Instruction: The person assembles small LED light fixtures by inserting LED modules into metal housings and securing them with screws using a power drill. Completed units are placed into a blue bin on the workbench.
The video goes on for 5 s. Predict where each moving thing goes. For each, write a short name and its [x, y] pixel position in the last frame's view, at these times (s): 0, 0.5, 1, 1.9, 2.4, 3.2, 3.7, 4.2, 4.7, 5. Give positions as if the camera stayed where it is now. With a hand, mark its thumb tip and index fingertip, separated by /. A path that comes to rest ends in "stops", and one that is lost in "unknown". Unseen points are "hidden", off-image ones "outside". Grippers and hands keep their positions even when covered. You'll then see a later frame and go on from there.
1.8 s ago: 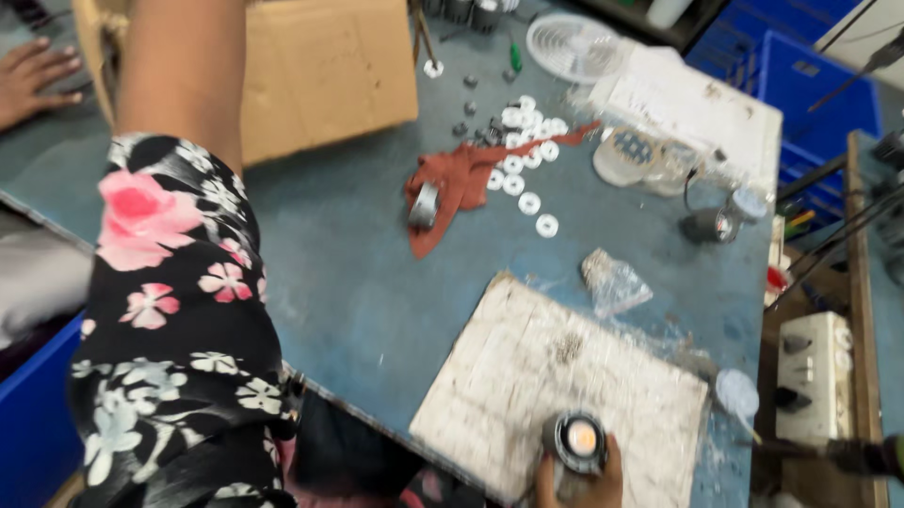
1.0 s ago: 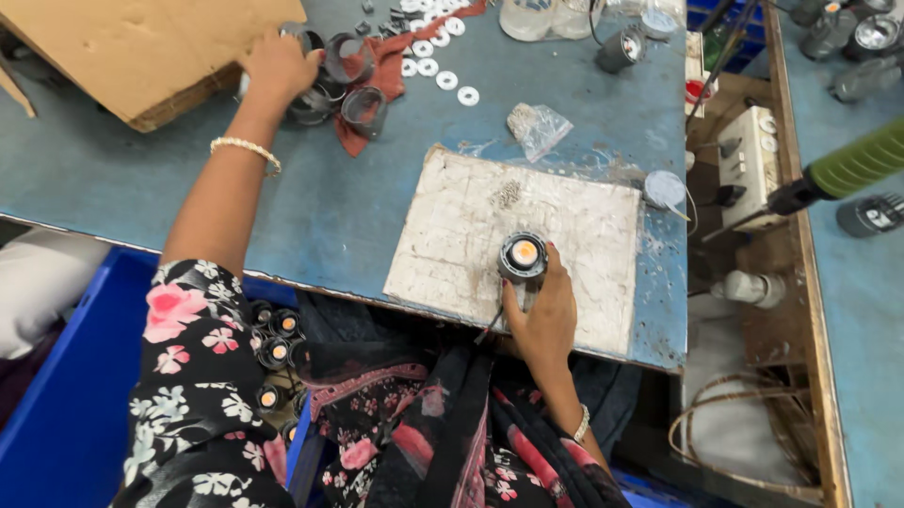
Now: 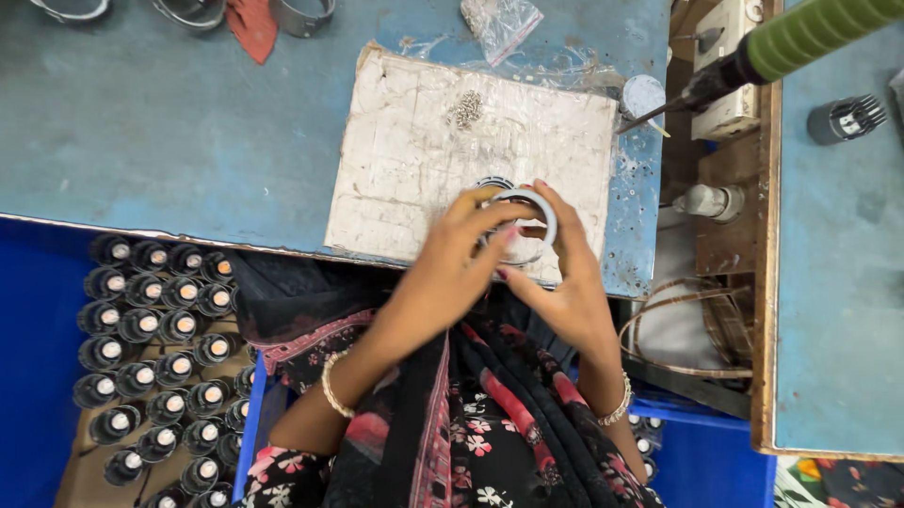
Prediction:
LED module with gray finned body and wire: [493, 195] [493, 195] [493, 195] [495, 213] [493, 216] [488, 220] [489, 220] [505, 243] [492, 251] [484, 250]
gray metal ring housing: [520, 226] [547, 238] [547, 278] [559, 220] [523, 212] [511, 215] [514, 215] [506, 208] [496, 213] [479, 215]
left hand: [512, 237]/[526, 211] [538, 255]/[537, 210] [495, 233]/[518, 274] [508, 252]/[482, 157] [509, 256]/[483, 161] [504, 257]/[485, 169] [506, 256]/[487, 169] [523, 261]/[501, 210] [514, 252]/[461, 180] [490, 206]/[483, 222]
right hand: [504, 279]/[543, 186] [527, 290]/[567, 204] [538, 311]/[554, 230] [542, 254]/[567, 178] [518, 255]/[523, 172] [502, 256]/[519, 184] [503, 254]/[524, 182] [502, 290]/[541, 187] [496, 291]/[531, 189] [489, 294]/[506, 191]

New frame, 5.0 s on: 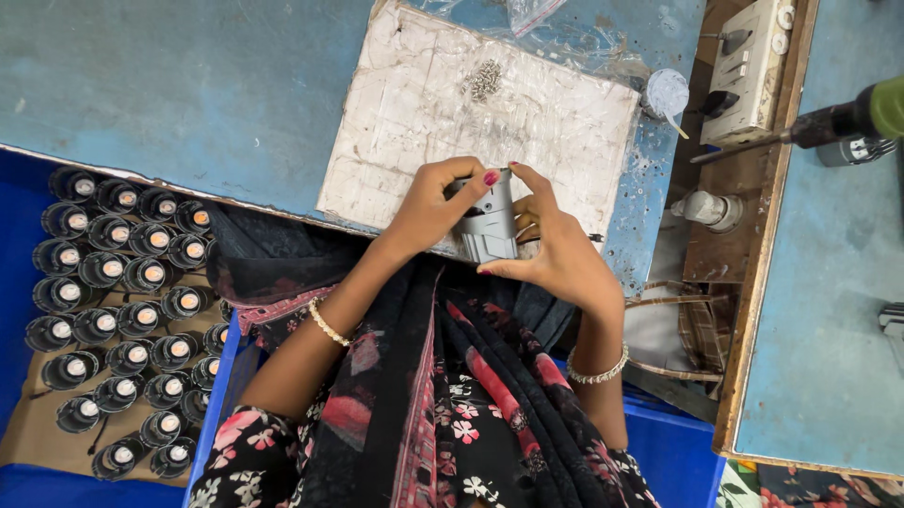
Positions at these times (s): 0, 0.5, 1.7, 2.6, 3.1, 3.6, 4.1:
LED module with gray finned body and wire: [487, 231] [494, 227] [492, 220] [492, 219] [498, 219] stops
small silver screw: hidden hidden [500, 66] [549, 117] [578, 146] [566, 139] [624, 153]
left hand: [497, 179]/[486, 195] [495, 194]/[483, 174] [509, 237]/[503, 157] [510, 237]/[505, 157] [516, 235]/[508, 155] stops
right hand: [482, 274]/[517, 164] [497, 272]/[512, 156] [504, 66]/[505, 59] [535, 88]/[540, 90] [585, 146]/[580, 145] [570, 141]/[569, 135] [624, 152]/[620, 139]

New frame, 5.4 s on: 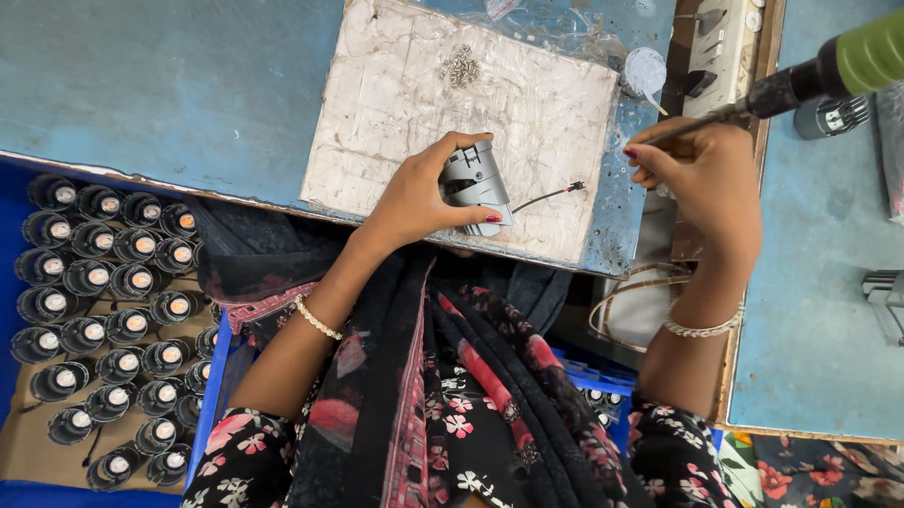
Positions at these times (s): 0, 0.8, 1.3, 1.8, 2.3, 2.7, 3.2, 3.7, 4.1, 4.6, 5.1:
green power drill: [862, 59] [862, 59] [743, 87] [673, 122] [676, 110] [670, 110] [657, 98] [647, 91] [619, 124] [618, 123] [666, 124]
small silver screw: [626, 148] [613, 130] [525, 175] [469, 179] [470, 182] [467, 181] hidden hidden hidden hidden hidden
left hand: [494, 221]/[485, 140] [474, 172]/[481, 142] [463, 165]/[478, 145] [465, 167]/[480, 144] [467, 166]/[480, 149] [466, 166]/[481, 148] [473, 199]/[472, 118] [495, 255]/[472, 136] [495, 239]/[473, 142] stops
right hand: [636, 147]/[635, 142] [882, 23]/outside outside [873, 180]/[726, 65] [848, 136]/[688, 60] [852, 175]/[680, 71] [863, 204]/[642, 73] [878, 195]/[639, 68] [840, 224]/[635, 86] [820, 211]/[635, 81] [863, 211]/[651, 97]

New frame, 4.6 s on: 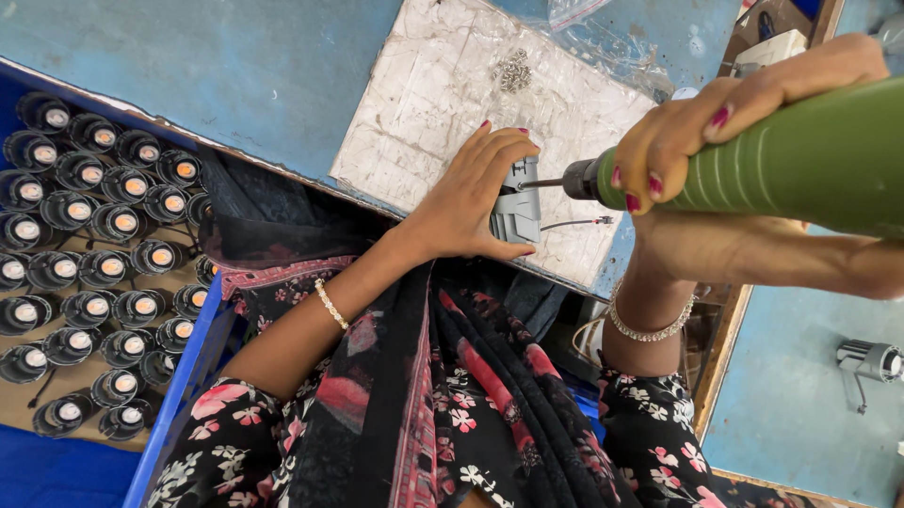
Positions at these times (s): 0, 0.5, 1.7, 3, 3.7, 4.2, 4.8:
LED module with gray finned body and wire: [517, 216] [518, 217] [517, 216] [517, 215] [515, 214] [578, 259] [506, 216]
gray metal ring housing: [520, 175] [520, 175] [520, 174] [521, 172] [519, 170] [595, 196] [509, 166]
green power drill: [770, 162] [778, 169] [776, 145] [765, 153] [892, 139] outside outside
left hand: [531, 248]/[531, 148] [531, 250]/[532, 149] [530, 247]/[533, 149] [533, 248]/[534, 145] [528, 241]/[540, 140] [571, 327]/[652, 224] [512, 246]/[522, 140]
right hand: outside/[755, 123] outside/[748, 139] outside/[742, 119] outside/[731, 119] outside [611, 222]/[567, 188] [555, 176]/[534, 155]

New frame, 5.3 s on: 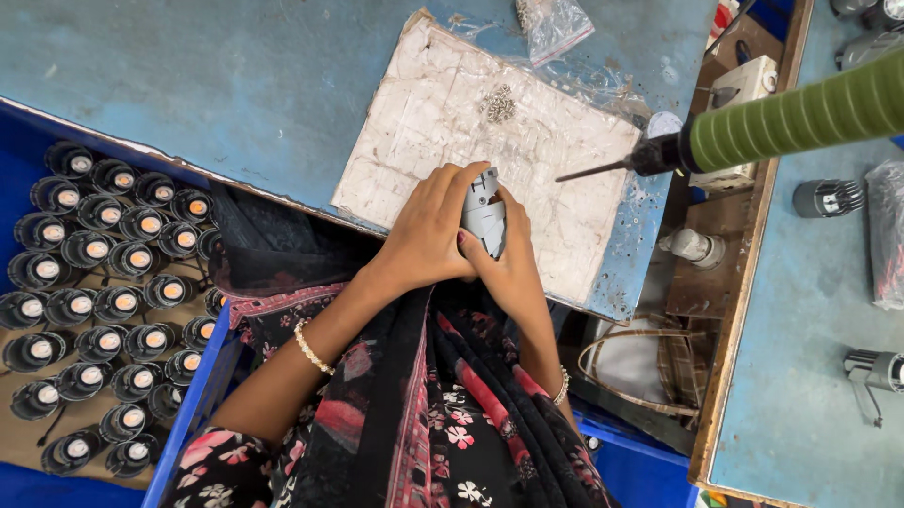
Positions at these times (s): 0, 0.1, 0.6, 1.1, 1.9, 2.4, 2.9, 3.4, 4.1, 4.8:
green power drill: [791, 124] [791, 124] [791, 124] [791, 124] [791, 124] [791, 124] [791, 124] [791, 124] [751, 98] [882, 118]
small silver screw: hidden hidden hidden hidden [509, 109] [532, 129] [678, 186] [740, 180] [577, 154] [602, 173]
right hand: [464, 237]/[499, 186] [463, 241]/[500, 184] [468, 245]/[499, 181] [518, 121]/[518, 108] [509, 116]/[517, 111] [535, 134]/[534, 122] [683, 189]/[678, 185] [744, 180]/[738, 182] [587, 160]/[584, 153] [609, 175]/[606, 168]

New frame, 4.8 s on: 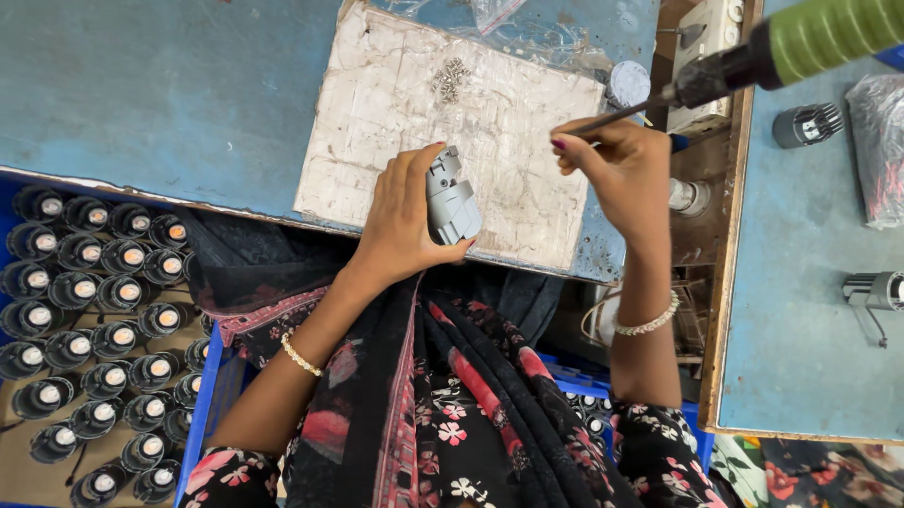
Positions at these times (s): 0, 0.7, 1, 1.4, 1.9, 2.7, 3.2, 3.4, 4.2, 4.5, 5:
green power drill: [819, 37] [852, 45] [832, 61] [855, 54] [723, 102] [634, 99] [645, 131] [641, 128] [668, 146] [664, 145] [648, 122]
small silver screw: [554, 138] [600, 140] [595, 157] [602, 155] [460, 203] [410, 196] [418, 191] stops
right hand: [560, 139]/[558, 132] [601, 142]/[611, 138] [655, 152]/[685, 87] outside outside/[759, 24] [817, 191]/[627, 61] [808, 256]/[640, 91] [829, 255]/[622, 95] [841, 248]/[674, 103] [822, 261]/[663, 100] [825, 215]/[639, 81]

